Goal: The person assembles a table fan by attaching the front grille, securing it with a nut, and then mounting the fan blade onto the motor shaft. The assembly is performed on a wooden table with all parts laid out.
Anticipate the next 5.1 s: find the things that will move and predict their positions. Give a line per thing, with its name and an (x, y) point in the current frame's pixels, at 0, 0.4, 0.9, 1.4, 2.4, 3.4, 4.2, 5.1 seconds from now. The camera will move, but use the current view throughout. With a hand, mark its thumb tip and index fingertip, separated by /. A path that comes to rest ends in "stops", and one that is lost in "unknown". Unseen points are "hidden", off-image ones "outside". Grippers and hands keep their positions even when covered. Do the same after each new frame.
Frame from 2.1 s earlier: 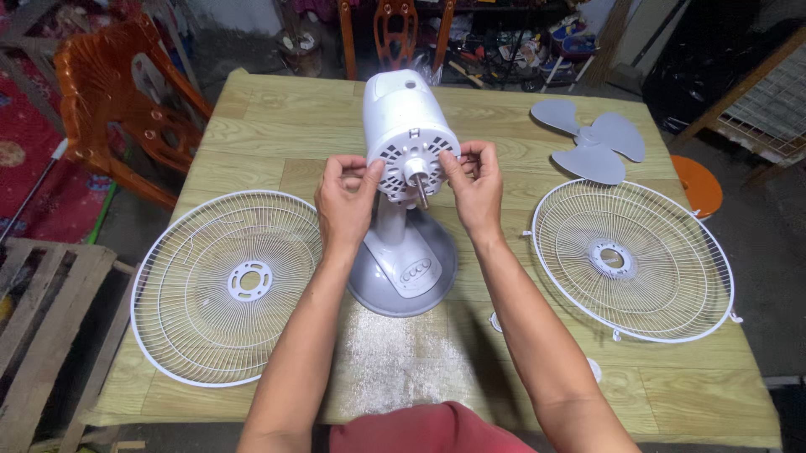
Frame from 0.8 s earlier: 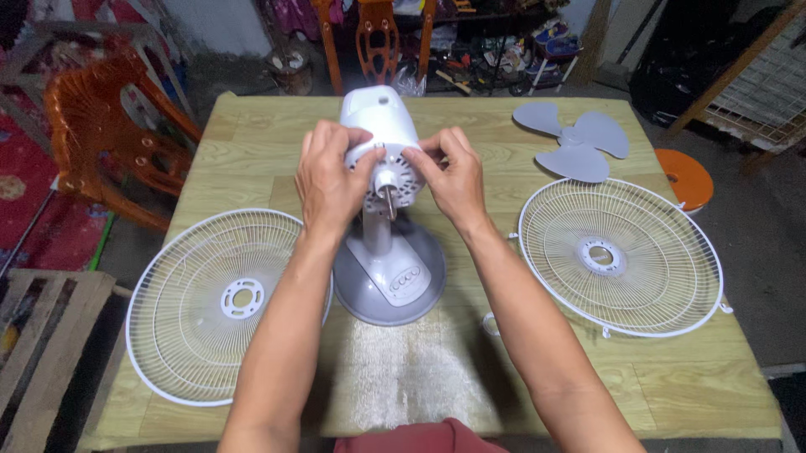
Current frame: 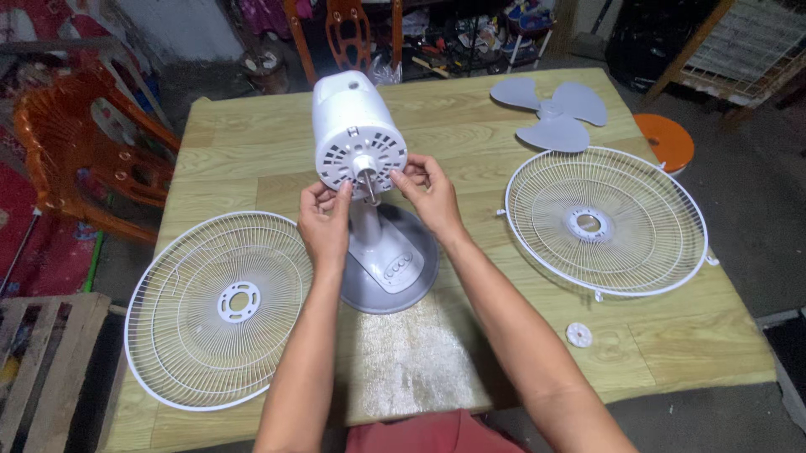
white plastic ring lock nut: (489, 303) (489, 303) (489, 303) (489, 303) (489, 303) (489, 303) (483, 302) (501, 267)
left hand: (347, 185)/(333, 183) (351, 179)/(328, 187) (344, 189)/(331, 191) (341, 188)/(331, 199) (369, 208)/(359, 205) (499, 283)/(493, 275) (477, 312)/(481, 289) (507, 282)/(489, 257)
right hand: (394, 175)/(402, 158) (390, 162)/(409, 156) (397, 177)/(411, 169) (355, 180)/(369, 186) (419, 234)/(415, 227) (547, 284)/(561, 272) (550, 287)/(560, 279) (549, 283)/(546, 270)

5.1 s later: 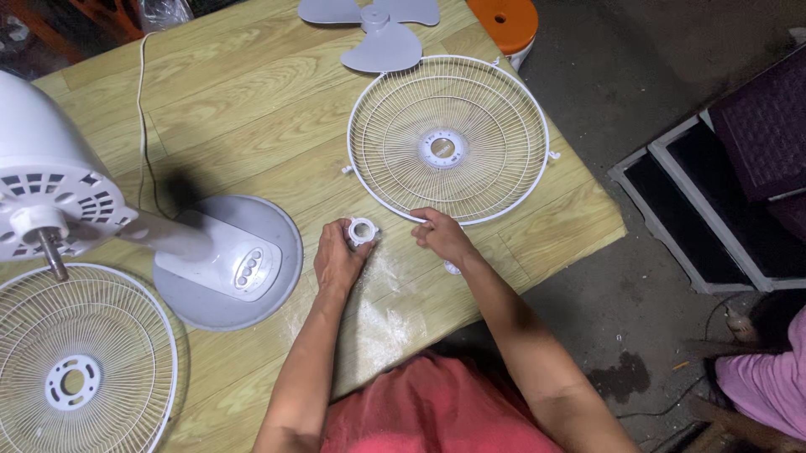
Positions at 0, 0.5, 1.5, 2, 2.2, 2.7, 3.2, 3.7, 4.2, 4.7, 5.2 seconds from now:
white wire rear fan grille with handle: (72, 383) (72, 383) (72, 383) (72, 383) (72, 383) (72, 383) (72, 383) (90, 371) (70, 392) (12, 409) (45, 353)
white plastic ring lock nut: (361, 232) (363, 232) (294, 260) (288, 276) (311, 274) (249, 302) (141, 367) (172, 371) (203, 374) stops
left hand: (373, 245)/(346, 225) (377, 246)/(348, 224) (280, 258)/(304, 259) (277, 273)/(291, 272) (303, 273)/(313, 267) (253, 311)/(247, 294) (80, 447)/outside outside outside outside outside
right hand: (415, 232)/(412, 216) (392, 232)/(387, 218) (316, 250)/(317, 245) (306, 272)/(302, 260) (327, 272)/(324, 260) (252, 274)/(252, 271) (145, 349)/(140, 349) (188, 370)/(186, 344) (156, 321)/(172, 314) (43, 313)/(62, 320) (141, 279)/(133, 278)

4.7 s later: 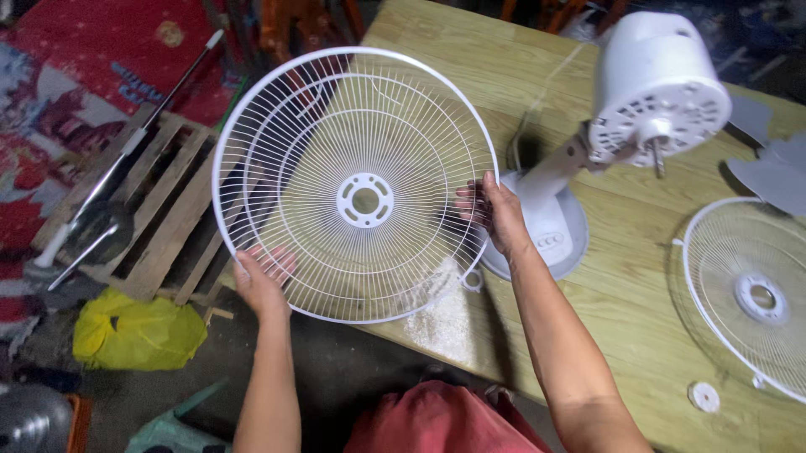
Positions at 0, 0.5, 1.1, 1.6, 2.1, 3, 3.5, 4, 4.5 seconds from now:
white wire rear fan grille with handle: (365, 200) (445, 192) (493, 190) (506, 192) (567, 186) (587, 152) stops
left hand: (240, 253)/(259, 248) (293, 221)/(313, 212) (340, 209)/(355, 198) (348, 209)/(363, 196) (395, 190)/(407, 175) (419, 170)/(429, 157) (417, 181)/(430, 164) (414, 184)/(427, 168) (436, 146)/(411, 129)
right hand: (490, 173)/(469, 182) (656, 216)/(599, 205) (747, 239)/(674, 217) (777, 253)/(691, 229) outside/(762, 242) outside/(769, 183) outside/(786, 168) outside/(790, 157) outside/(802, 146)

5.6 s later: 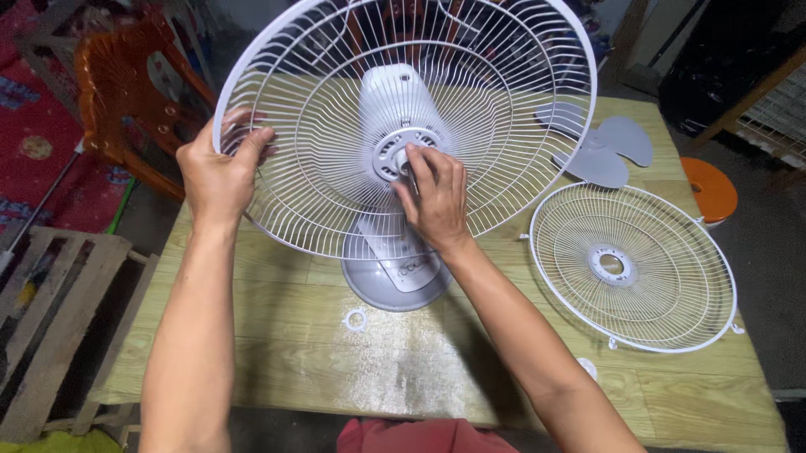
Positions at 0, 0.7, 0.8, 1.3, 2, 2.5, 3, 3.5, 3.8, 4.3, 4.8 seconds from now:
white wire rear fan grille with handle: (408, 156) (400, 156) (400, 156) (396, 146) (388, 144) stops
white plastic ring lock nut: (355, 320) (355, 320) (355, 320) (355, 320) (355, 320) (339, 308) (351, 323) (401, 231) (408, 207) (434, 211) (399, 165)
left hand: (265, 131)/(253, 110) (266, 128)/(255, 106) (267, 126)/(258, 105) (265, 116)/(259, 96) (266, 113)/(259, 97) (267, 113)/(261, 96) (269, 113)/(261, 93) (263, 112)/(257, 97) stops
right hand: (394, 185)/(411, 146) (396, 173)/(402, 154) (397, 172)/(406, 153) (395, 190)/(426, 165) (333, 272)/(334, 249) (336, 330)/(340, 303) (351, 335)/(344, 322) (387, 238)/(420, 219) (389, 221)/(425, 218) (421, 223)/(452, 198) (380, 183)/(420, 161)

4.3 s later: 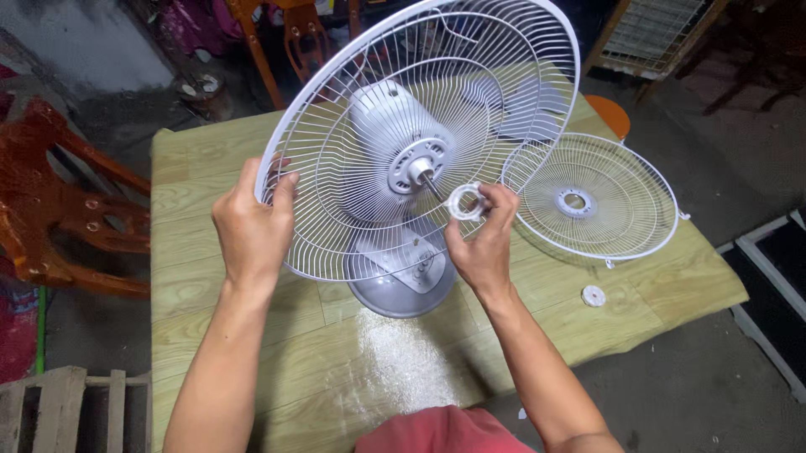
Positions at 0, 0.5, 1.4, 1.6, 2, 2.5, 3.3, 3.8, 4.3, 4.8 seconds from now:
white plastic ring lock nut: (467, 203) (429, 174) stops
right hand: (455, 218)/(483, 186) (411, 197)/(447, 164) (407, 189)/(438, 161) (407, 191)/(435, 160) (410, 191)/(436, 158) (406, 191)/(438, 165) (410, 196)/(430, 161) (410, 179)/(442, 189) (398, 203)/(443, 154) (407, 187)/(442, 165)

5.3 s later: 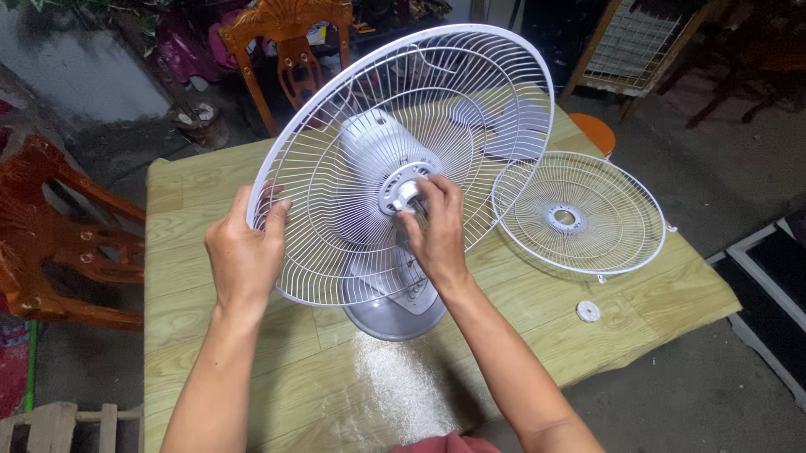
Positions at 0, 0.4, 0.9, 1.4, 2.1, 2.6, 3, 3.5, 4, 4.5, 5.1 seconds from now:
right hand: (399, 212)/(418, 179) (398, 207)/(428, 193) (402, 213)/(410, 187) (400, 217)/(427, 191) (403, 215)/(429, 189) (397, 217)/(423, 184) (398, 216)/(420, 182) (396, 215)/(423, 185) (398, 217)/(420, 182) (394, 219)/(416, 180) (394, 212)/(425, 184)

